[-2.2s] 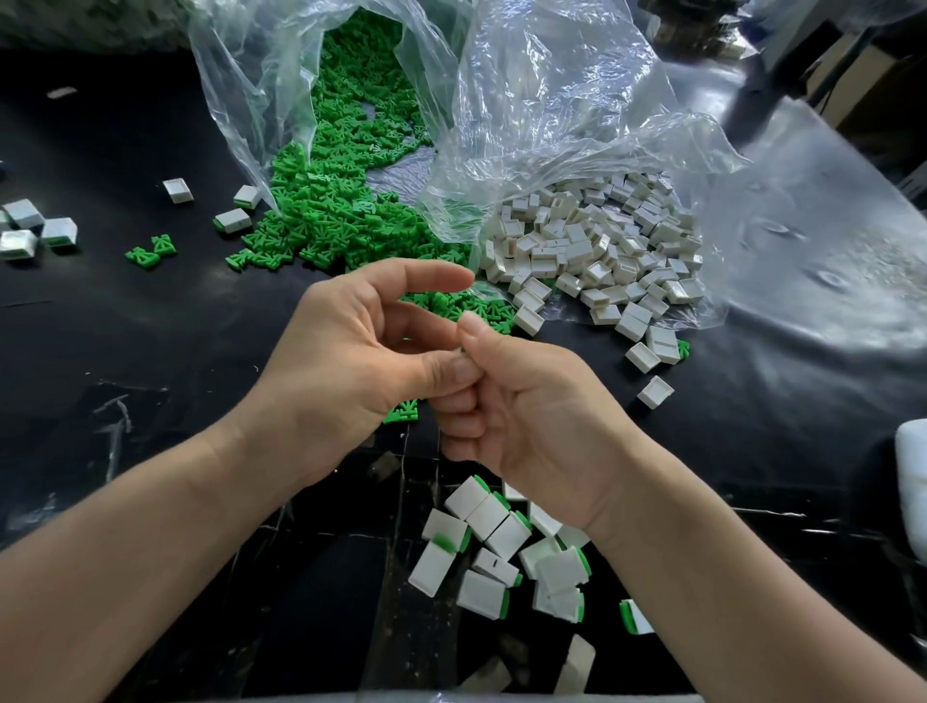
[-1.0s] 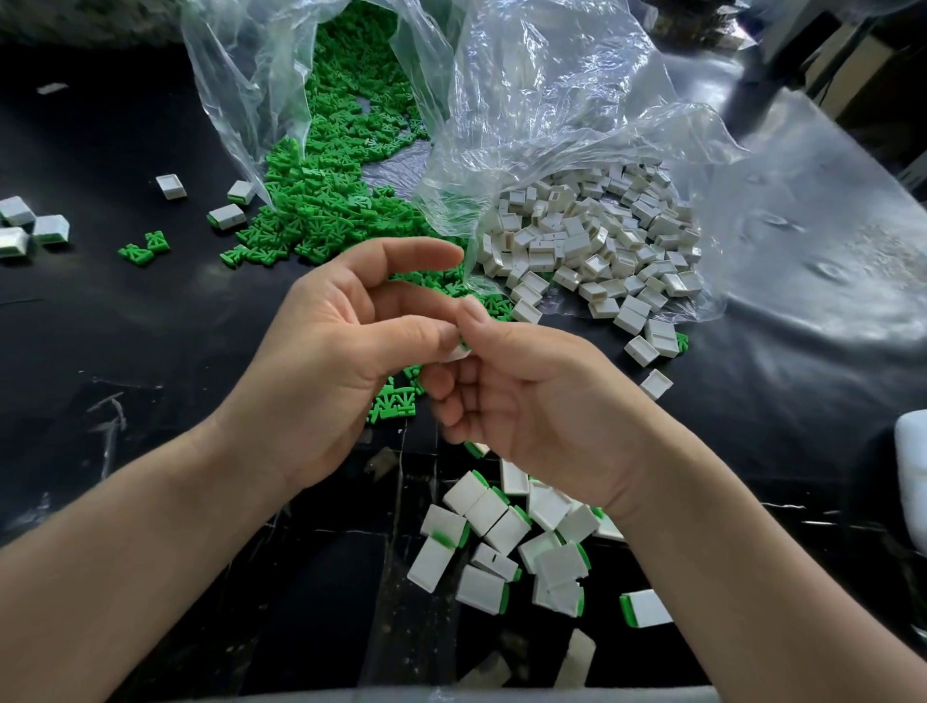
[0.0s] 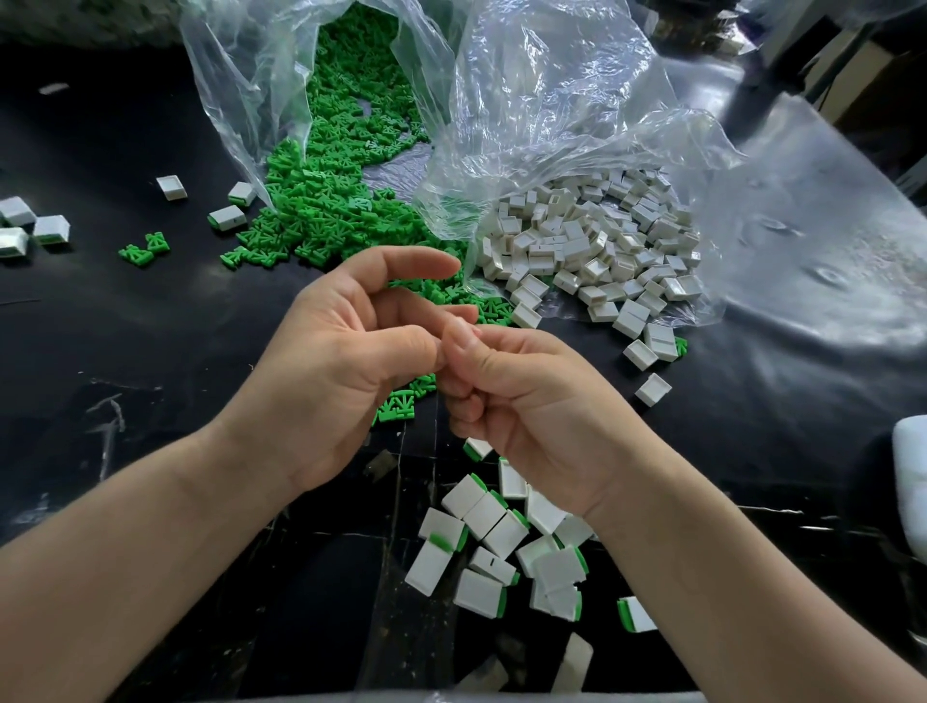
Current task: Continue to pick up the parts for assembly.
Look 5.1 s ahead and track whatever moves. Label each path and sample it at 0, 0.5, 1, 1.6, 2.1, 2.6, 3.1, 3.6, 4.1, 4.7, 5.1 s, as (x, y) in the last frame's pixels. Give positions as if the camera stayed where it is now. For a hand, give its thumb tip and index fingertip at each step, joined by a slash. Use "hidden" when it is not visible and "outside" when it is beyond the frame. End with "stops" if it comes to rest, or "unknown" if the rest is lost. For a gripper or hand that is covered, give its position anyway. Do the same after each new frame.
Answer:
white housing with green insert: hidden hidden (442, 366) (534, 532) stops
white plastic housing: (526, 317) (526, 317) (526, 317) (529, 318) (454, 352) (449, 345) (455, 339) (457, 345) (456, 346) (460, 375) (455, 317)
green plastic insert: hidden hidden hidden hidden hidden (492, 344) (491, 321) (471, 338) (464, 339) (468, 320) (471, 303)
left hand: (442, 359)/(462, 270) (440, 366)/(464, 281) (444, 355)/(451, 269) (499, 389)/(505, 371) (460, 347)/(457, 328) (452, 360)/(460, 340) (467, 358)/(462, 341) (470, 358)/(463, 342) (472, 356)/(463, 344) (481, 386)/(486, 313) (467, 338)/(474, 314)
right hand: (435, 334)/(428, 365) (430, 338)/(427, 371) (434, 319)/(392, 377) (517, 317)/(523, 295) (431, 366)/(438, 322) (490, 340)/(491, 327) (485, 311)/(494, 304) (463, 322)/(470, 322) (462, 324)/(469, 367) (459, 358)/(488, 391) (509, 278)/(437, 382)

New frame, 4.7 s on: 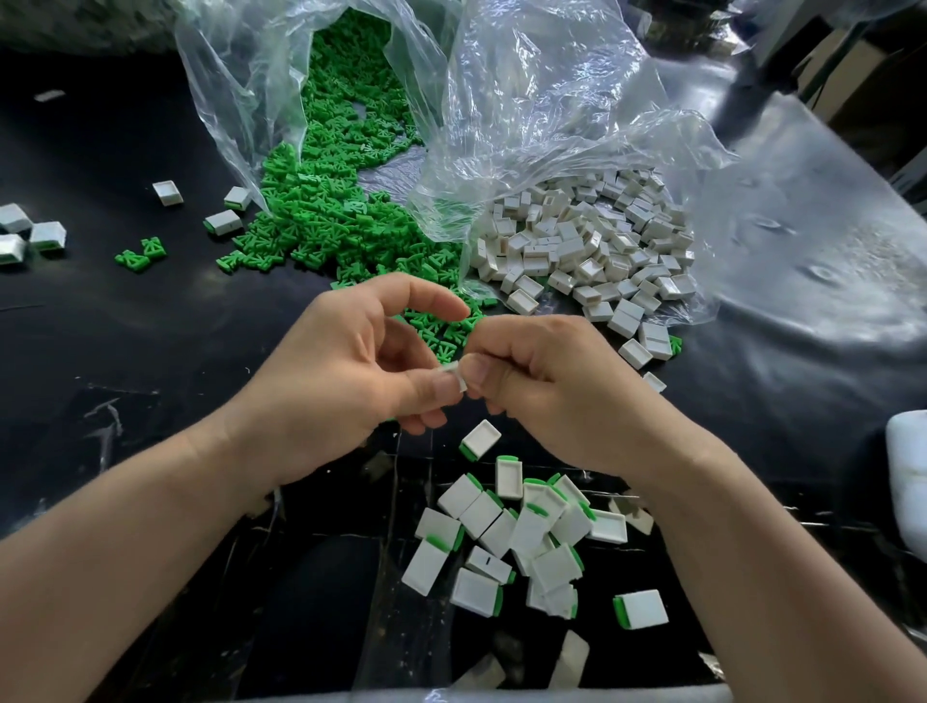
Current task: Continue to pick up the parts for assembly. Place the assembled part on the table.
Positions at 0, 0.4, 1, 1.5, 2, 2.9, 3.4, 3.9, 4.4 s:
white plastic housing: (453, 375) (448, 318) (448, 336) (447, 349) (455, 359) (451, 367) (449, 370) (488, 461) (503, 659)
green plastic insert: (462, 320) (464, 304) (461, 338) (461, 339) (461, 340) hidden hidden hidden (479, 670)
left hand: (475, 386)/(480, 314) (460, 339)/(468, 316) (475, 373)/(473, 305) (484, 368)/(468, 256) (451, 346)/(466, 273) (438, 375)/(457, 289) (444, 367)/(460, 291) (531, 456)/(520, 383) (475, 367)/(481, 361)
right hand: (454, 360)/(483, 392) (501, 280)/(433, 383) (453, 295)/(426, 389) (434, 312)/(379, 379) (458, 302)/(435, 389) (433, 322)/(391, 353) (441, 303)/(414, 397) (518, 300)/(514, 307) (525, 314)/(520, 295)

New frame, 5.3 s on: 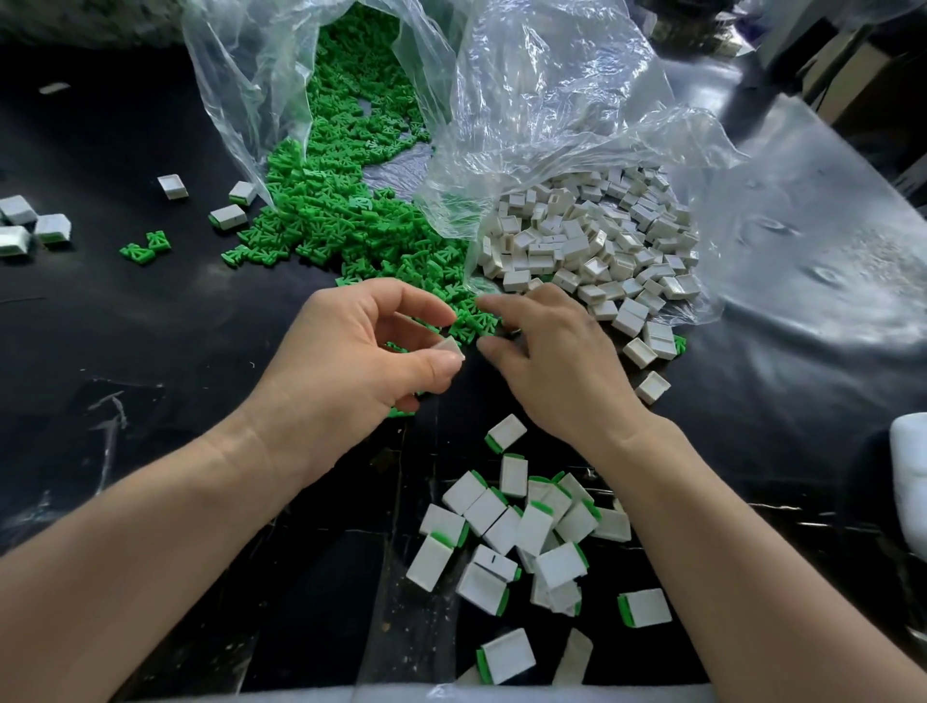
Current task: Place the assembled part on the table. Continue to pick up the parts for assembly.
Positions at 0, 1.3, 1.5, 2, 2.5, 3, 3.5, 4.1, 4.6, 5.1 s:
white plastic housing: (449, 349) (447, 342) (447, 343) (448, 342) (446, 329) (449, 336) (445, 371) (459, 363) (459, 336) (461, 340)
green plastic insert: hidden (462, 335) (461, 336) (464, 342) (465, 315) (462, 334) hidden hidden (478, 334) (474, 332)
left hand: (466, 358)/(463, 325) (462, 351)/(457, 309) (464, 350)/(458, 304) (469, 349)/(458, 300) (461, 341)/(455, 288) (459, 347)/(455, 291) (466, 394)/(483, 312) (486, 391)/(494, 265) (482, 367)/(485, 267) (493, 351)/(485, 223)
right hand: (475, 328)/(470, 285) (458, 329)/(455, 332) (458, 331)/(456, 332) (458, 330)/(462, 353) (465, 294)/(465, 334) (459, 315)/(471, 371) (450, 356)/(476, 388) (449, 342)/(486, 396) (478, 273)/(435, 385) (471, 303)/(450, 383)

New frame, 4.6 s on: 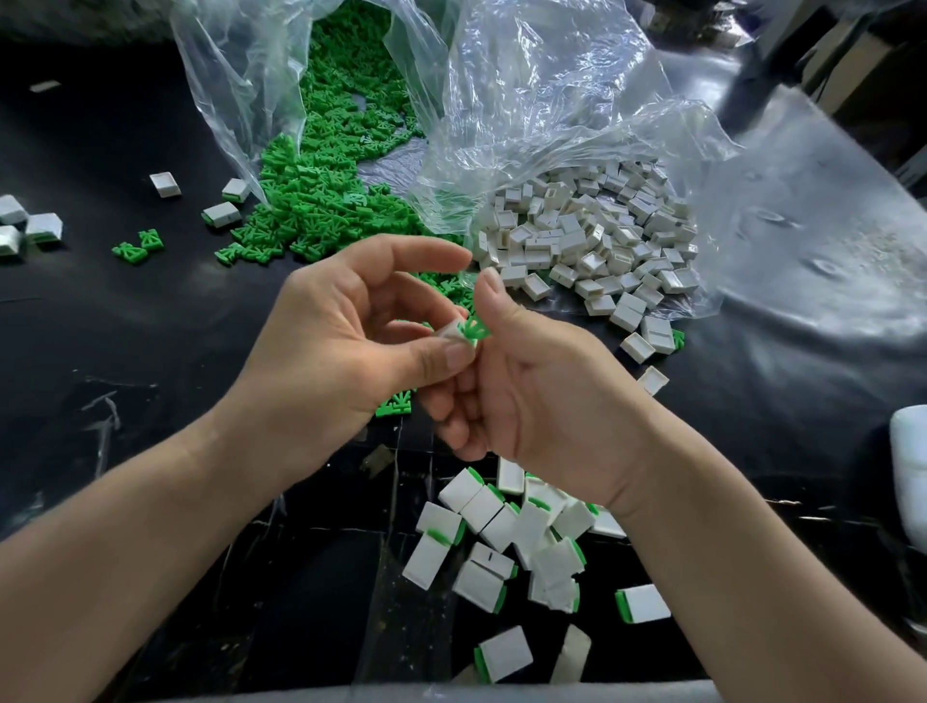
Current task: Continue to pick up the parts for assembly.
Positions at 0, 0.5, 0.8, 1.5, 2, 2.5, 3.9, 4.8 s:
white plastic housing: (452, 332) (454, 336) (455, 339) (458, 344) (447, 356) hidden (480, 410) (504, 537)
green plastic insert: (472, 330) (468, 328) (466, 327) (461, 324) hidden hidden (495, 388) (499, 511)
left hand: (476, 363)/(479, 262) (488, 347)/(478, 217) (508, 368)/(482, 198) (450, 332)/(460, 225) (447, 356)/(457, 249) (439, 363)/(461, 253) (513, 442)/(506, 333) (488, 386)/(487, 334)
right hand: (472, 269)/(429, 382) (464, 299)/(444, 380) (444, 289)/(363, 290) (449, 303)/(451, 369) (437, 315)/(398, 343) (426, 322)/(416, 364) (539, 267)/(538, 299) (426, 329)/(462, 342)

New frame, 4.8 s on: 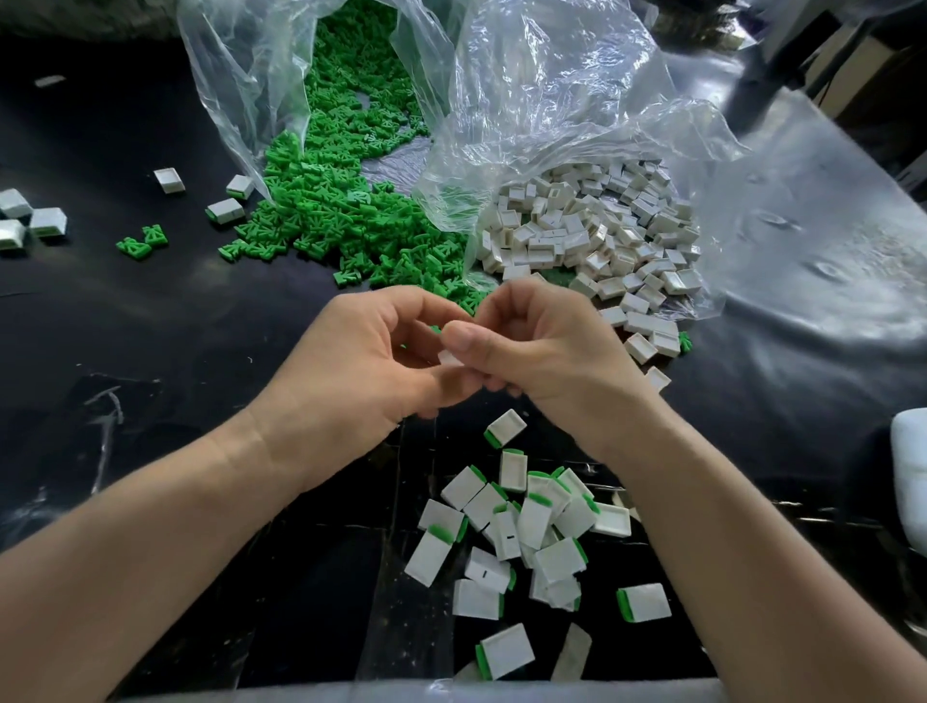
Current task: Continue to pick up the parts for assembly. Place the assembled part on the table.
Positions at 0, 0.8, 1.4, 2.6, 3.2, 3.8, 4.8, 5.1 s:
white plastic housing: (450, 358) (448, 349) (450, 338) (459, 322) (458, 334) (457, 344) hidden hidden
green plastic insert: hidden (500, 322) (459, 329) (479, 312) (469, 329) (463, 328) hidden hidden
left hand: (491, 384)/(491, 332) (467, 358)/(463, 336) (467, 349)/(457, 310) (479, 340)/(474, 257) (482, 352)/(483, 260) (449, 336)/(472, 262) (450, 354)/(459, 269) (451, 354)/(459, 272)
right hand: (430, 327)/(466, 340) (503, 296)/(482, 302) (459, 331)/(455, 323) (515, 262)/(443, 345) (461, 281)/(428, 374) (466, 285)/(436, 369) (442, 305)/(407, 332) (439, 303)/(403, 329)

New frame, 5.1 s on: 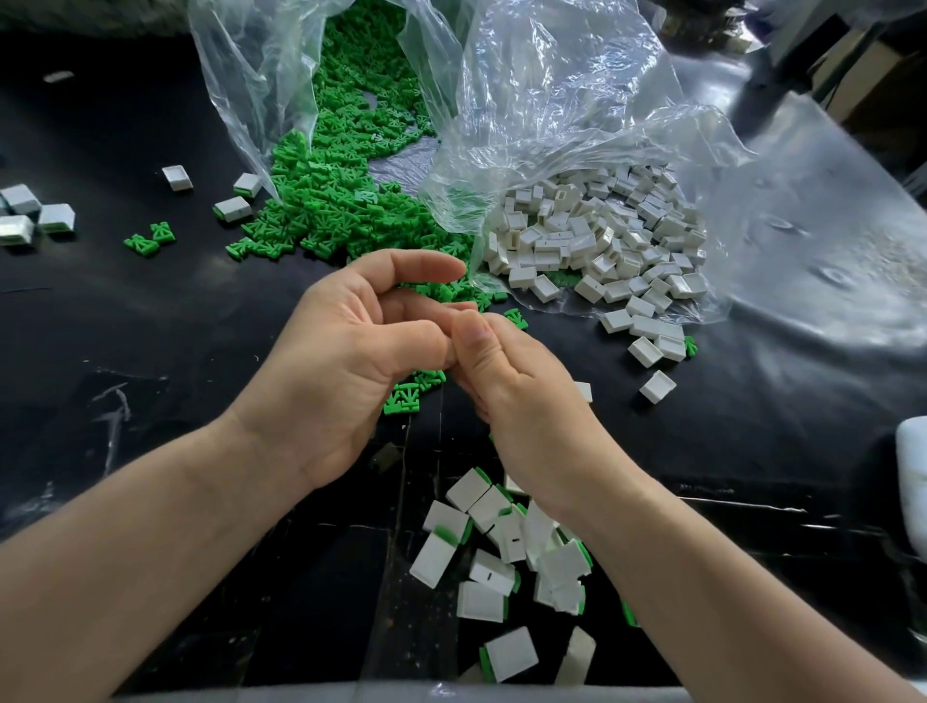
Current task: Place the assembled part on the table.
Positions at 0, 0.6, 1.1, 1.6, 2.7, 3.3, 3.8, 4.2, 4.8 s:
white plastic housing: hidden (458, 359) (474, 538) stops
white plastic housing: (616, 322) (616, 322) (620, 315) (505, 306) (445, 351) (444, 330) (463, 334) (455, 329) (458, 352)
green plastic insert: (516, 319) (516, 319) (516, 319) hidden (523, 314) (493, 321) (483, 321) (474, 325) (469, 355)
left hand: (459, 356)/(468, 274) (455, 357)/(465, 271) (555, 438)/(541, 396) (476, 333)/(466, 306) (464, 373)/(471, 327) (473, 352)/(472, 299) (487, 348)/(481, 309) (473, 338)/(467, 288) (476, 366)/(478, 300)
right hand: (447, 305)/(410, 330) (454, 296)/(426, 385) (611, 312)/(595, 285) (499, 312)/(496, 284) (504, 315)/(503, 310) (468, 329)/(483, 319) (470, 327)/(477, 314) (464, 328)/(471, 355) (472, 353)/(484, 380)

